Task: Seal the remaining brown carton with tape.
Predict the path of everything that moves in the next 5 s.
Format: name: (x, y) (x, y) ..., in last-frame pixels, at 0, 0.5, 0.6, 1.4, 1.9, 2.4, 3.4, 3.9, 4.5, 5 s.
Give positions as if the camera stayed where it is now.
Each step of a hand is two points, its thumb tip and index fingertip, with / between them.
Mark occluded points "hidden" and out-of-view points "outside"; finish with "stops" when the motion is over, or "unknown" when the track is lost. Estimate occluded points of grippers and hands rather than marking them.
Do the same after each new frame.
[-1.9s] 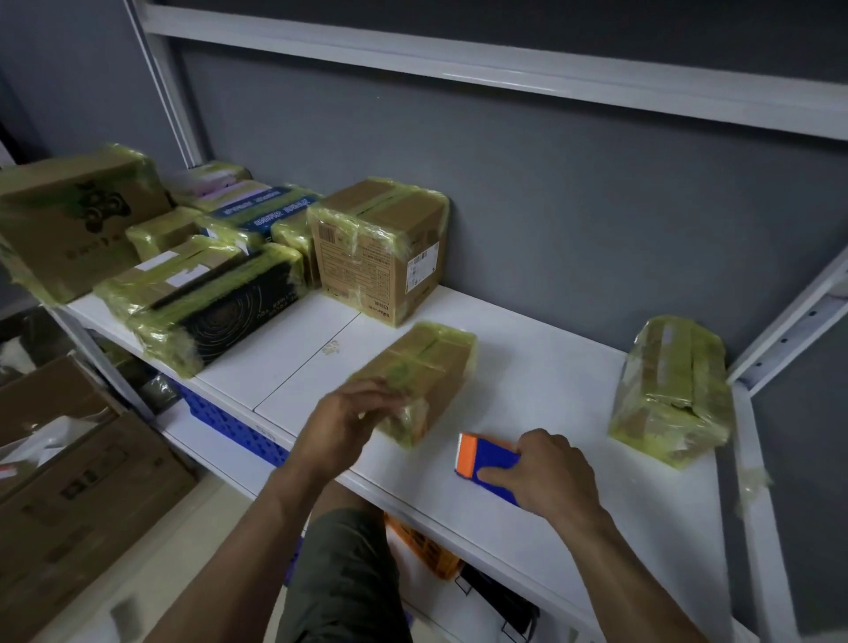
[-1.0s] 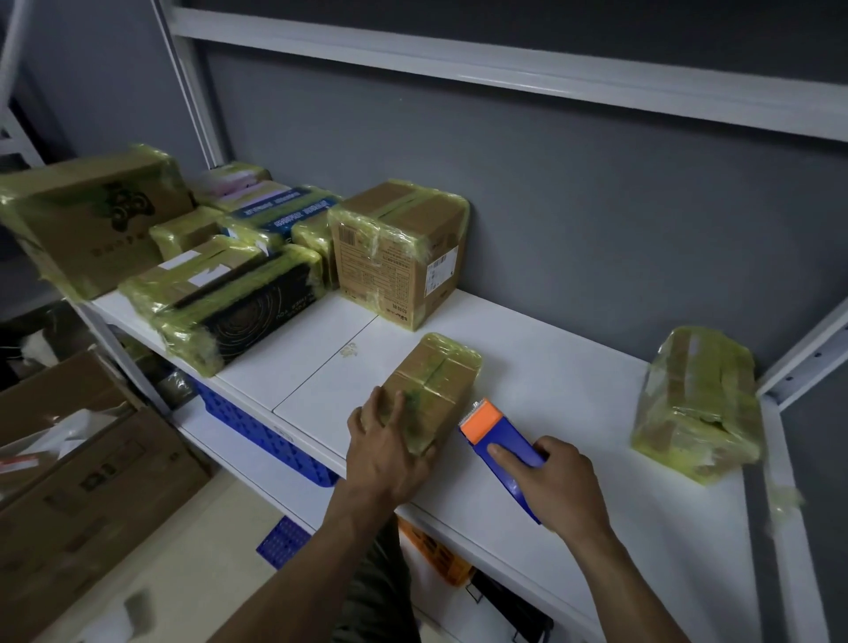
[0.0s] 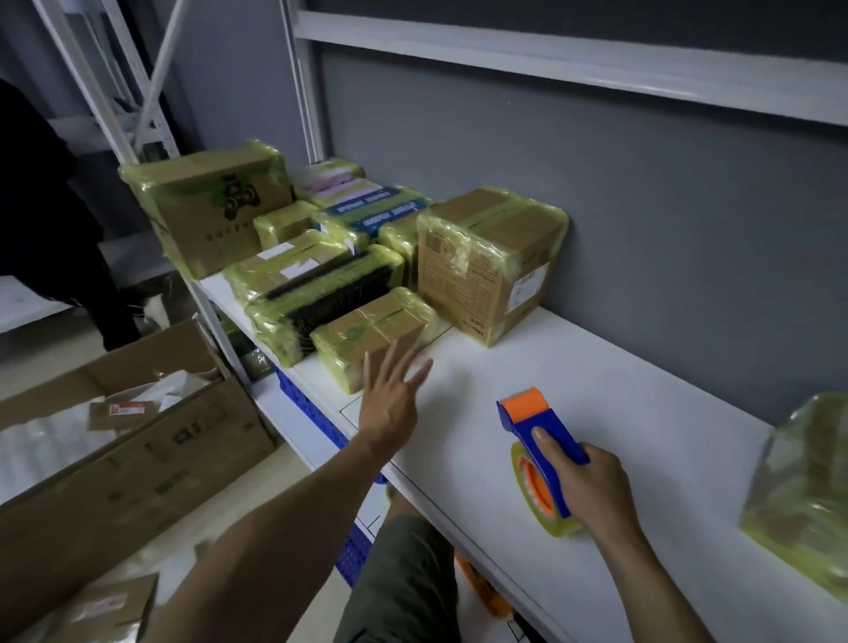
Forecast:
brown carton covered in yellow tape: (806, 491) (806, 491) (806, 491) (733, 494) (664, 502) (601, 506) (607, 519) stops
blue and orange tape dispenser: (545, 455) (816, 530) outside outside (780, 458) (673, 450) (660, 459) (641, 452) (618, 461) (613, 455)
left hand: (399, 386)/(427, 350) (679, 451)/(697, 421) (753, 476)/(763, 441) (688, 459)/(729, 467) (653, 556)/(670, 454) (513, 506)/(564, 457) (542, 391)/(554, 416) (472, 386)/(480, 413) (488, 438)/(480, 450) (514, 454)/(501, 449)
right hand: (540, 434)/(552, 463) (833, 501)/(801, 527) outside outside (789, 438)/(796, 501) (671, 424)/(707, 474) (646, 453)/(660, 445) (613, 455)/(645, 436) (572, 443)/(648, 442) (586, 387)/(636, 397)

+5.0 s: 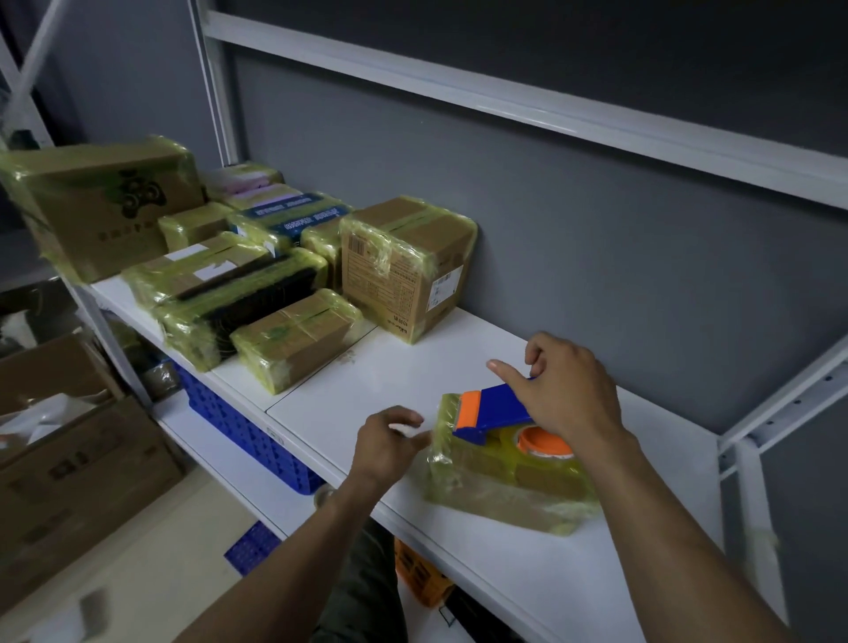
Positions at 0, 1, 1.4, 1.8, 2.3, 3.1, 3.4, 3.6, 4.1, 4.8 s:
brown carton covered in yellow tape: (510, 472) (482, 474) (478, 472) (459, 463) (442, 459) (447, 457) (443, 458) (443, 457) (434, 448) (441, 446)
blue and orange tape dispenser: (514, 418) (494, 416) (511, 421) (492, 422) (473, 419) (489, 432) (489, 435) (497, 434) (493, 439) (525, 454)
left hand: (436, 432)/(424, 429) (427, 425)/(438, 390) (422, 419)/(429, 392) (401, 405)/(413, 384) (417, 427)/(412, 382) (437, 478)/(424, 380) (440, 474)/(435, 391) (440, 475)/(434, 393) (428, 467)/(429, 384) (439, 474)/(443, 394)
right hand: (491, 362)/(530, 368) (510, 390)/(504, 362) (525, 394)/(520, 373) (507, 385)/(499, 372) (486, 389)/(484, 368) (487, 401)/(487, 376) (488, 402)/(490, 379) (499, 404)/(498, 382) (490, 407)/(490, 385) (525, 421)/(518, 396)

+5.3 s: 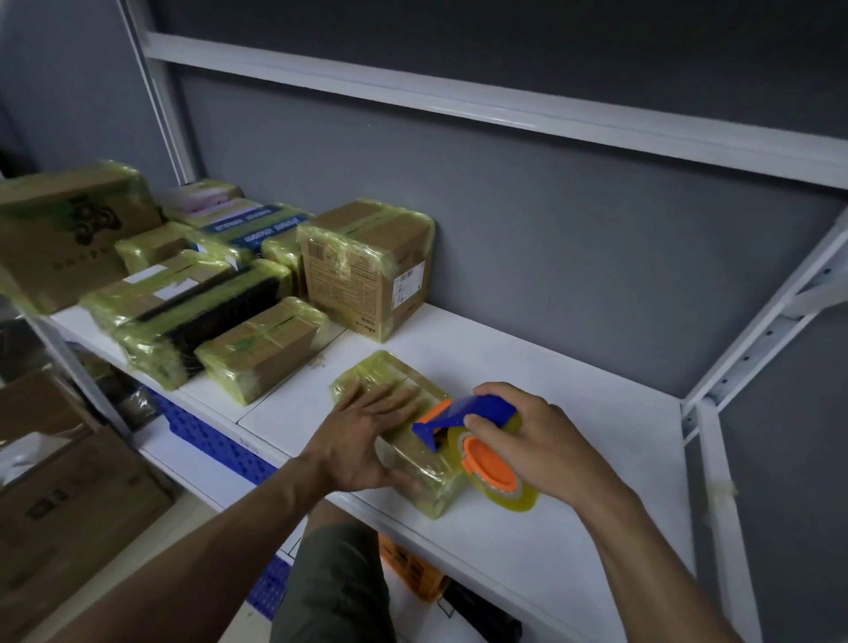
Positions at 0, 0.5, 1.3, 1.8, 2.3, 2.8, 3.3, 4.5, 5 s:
brown carton covered in yellow tape: (400, 431) (398, 421) (390, 399) (395, 394) (394, 387) stops
blue and orange tape dispenser: (477, 439) (496, 449) (472, 437) (479, 450) (473, 455) (506, 485) (490, 495) (471, 480) (469, 467)
left hand: (419, 487)/(421, 393) (416, 462)/(419, 388) (422, 448)/(422, 381) (415, 441)/(418, 375) (424, 438)/(428, 386) (422, 426)/(427, 381) (451, 423)/(424, 392) (443, 419)/(425, 397) (436, 418)/(428, 397)
right hand: (474, 416)/(474, 391) (494, 423)/(493, 397) (473, 418)/(475, 388) (480, 433)/(481, 401) (476, 461)/(476, 416) (505, 478)/(510, 440) (483, 495)/(496, 458) (456, 468)/(474, 444) (448, 462)/(464, 458)

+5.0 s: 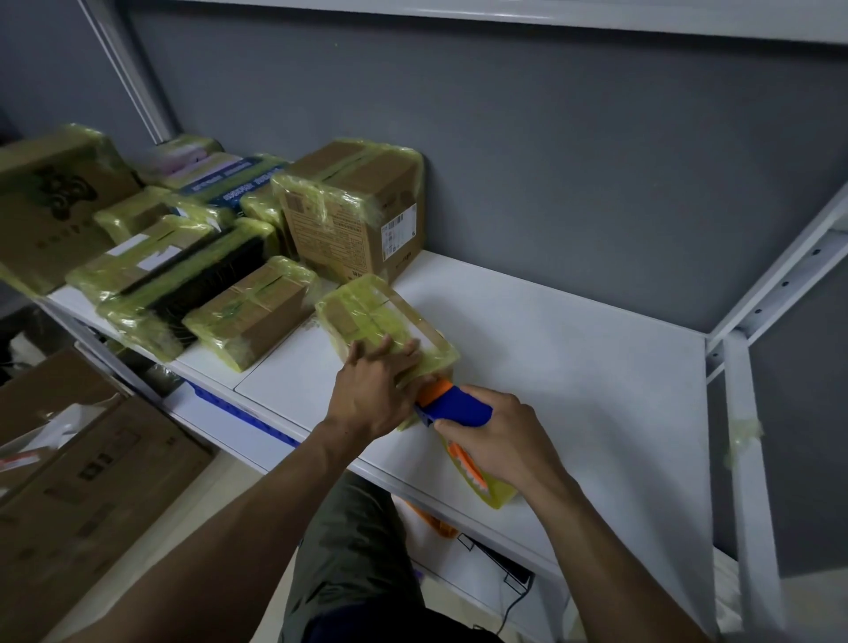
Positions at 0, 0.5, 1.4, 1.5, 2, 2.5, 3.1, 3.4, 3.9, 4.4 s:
brown carton covered in yellow tape: (386, 341) (381, 344) (427, 328) stops
blue and orange tape dispenser: (461, 424) (488, 421) (524, 416) (514, 421) (494, 437) (477, 437) (468, 429) (462, 405) (437, 369) (438, 365)
left hand: (427, 375)/(420, 353) (421, 378)/(411, 349) (429, 369)/(441, 349) (443, 366)/(454, 365) (437, 382)/(449, 395) (418, 385)/(432, 394) (378, 376)/(388, 381) (357, 363)/(365, 362) (357, 360)/(365, 368) (377, 362)/(369, 359)
right hand: (437, 421)/(457, 415) (464, 420)/(484, 417) (518, 435)/(532, 411) (513, 442)/(525, 427) (498, 461)/(508, 431) (485, 460)/(488, 433) (471, 450)/(481, 434) (460, 410)/(495, 420) (414, 367)/(465, 346) (415, 368)/(464, 333)

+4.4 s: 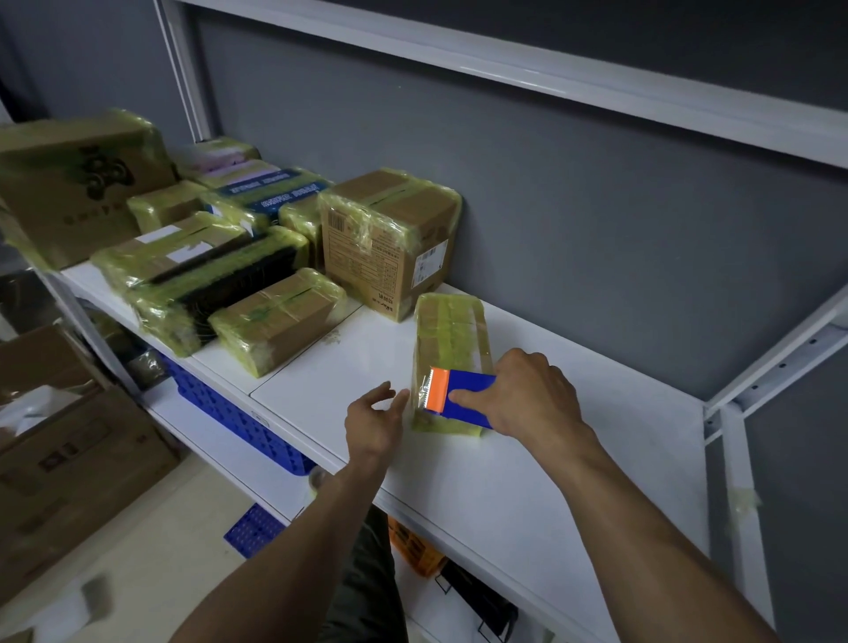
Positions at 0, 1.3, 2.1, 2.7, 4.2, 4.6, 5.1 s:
blue and orange tape dispenser: (473, 399) (522, 393) (524, 406) (524, 412) (533, 436) (539, 458) (562, 475)
left hand: (403, 387)/(393, 383) (433, 393)/(442, 369) (422, 391)/(429, 379) (449, 407)/(446, 390) (450, 411)/(461, 396) (442, 412)/(452, 399) (444, 416)/(455, 404)
right hand: (452, 398)/(499, 371) (503, 396)/(551, 386) (506, 406)/(556, 412) (503, 413)/(550, 410) (512, 427)/(559, 444) (524, 450)/(571, 468) (544, 462)/(579, 476)

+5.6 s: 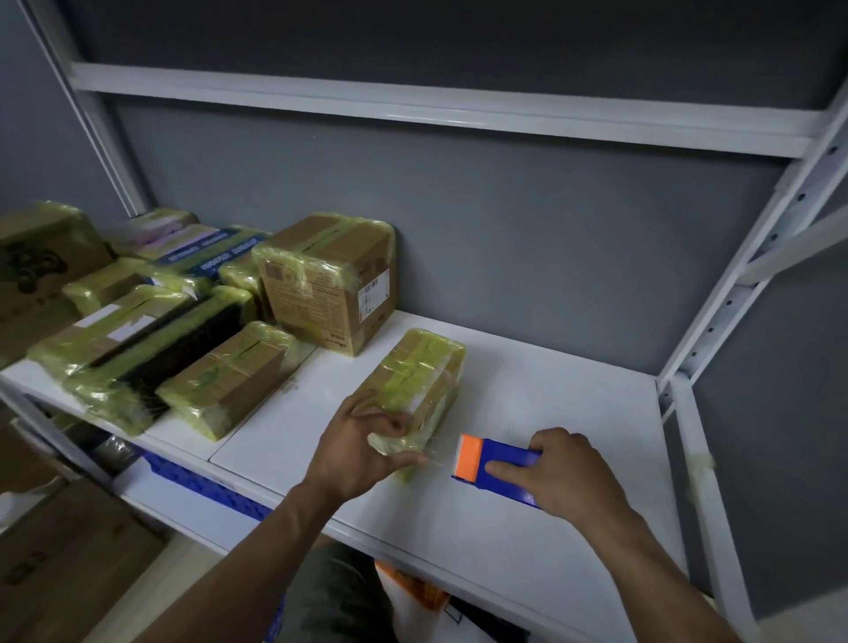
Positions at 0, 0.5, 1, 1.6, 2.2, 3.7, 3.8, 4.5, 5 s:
brown carton covered in yellow tape: (409, 396) (407, 388) (404, 389) (402, 395) (362, 404) (417, 387) stops
blue and orange tape dispenser: (506, 471) (463, 460) (453, 456) (487, 451) (503, 444) (478, 480) (478, 481) (464, 480) (465, 466)
left hand: (424, 454)/(404, 433) (426, 442)/(371, 388) (424, 438)/(376, 390) (407, 441)/(363, 387) (386, 412)/(382, 381) (425, 429)/(446, 440) (422, 434)/(444, 443) (390, 435)/(404, 445) (338, 409)/(344, 414)
right hand: (488, 468)/(532, 469) (450, 453)/(491, 455) (440, 453)/(480, 454) (479, 435)/(511, 461) (496, 425)/(520, 459) (475, 474)/(500, 482) (475, 476)/(497, 483) (461, 481)/(475, 477) (446, 462)/(497, 476)

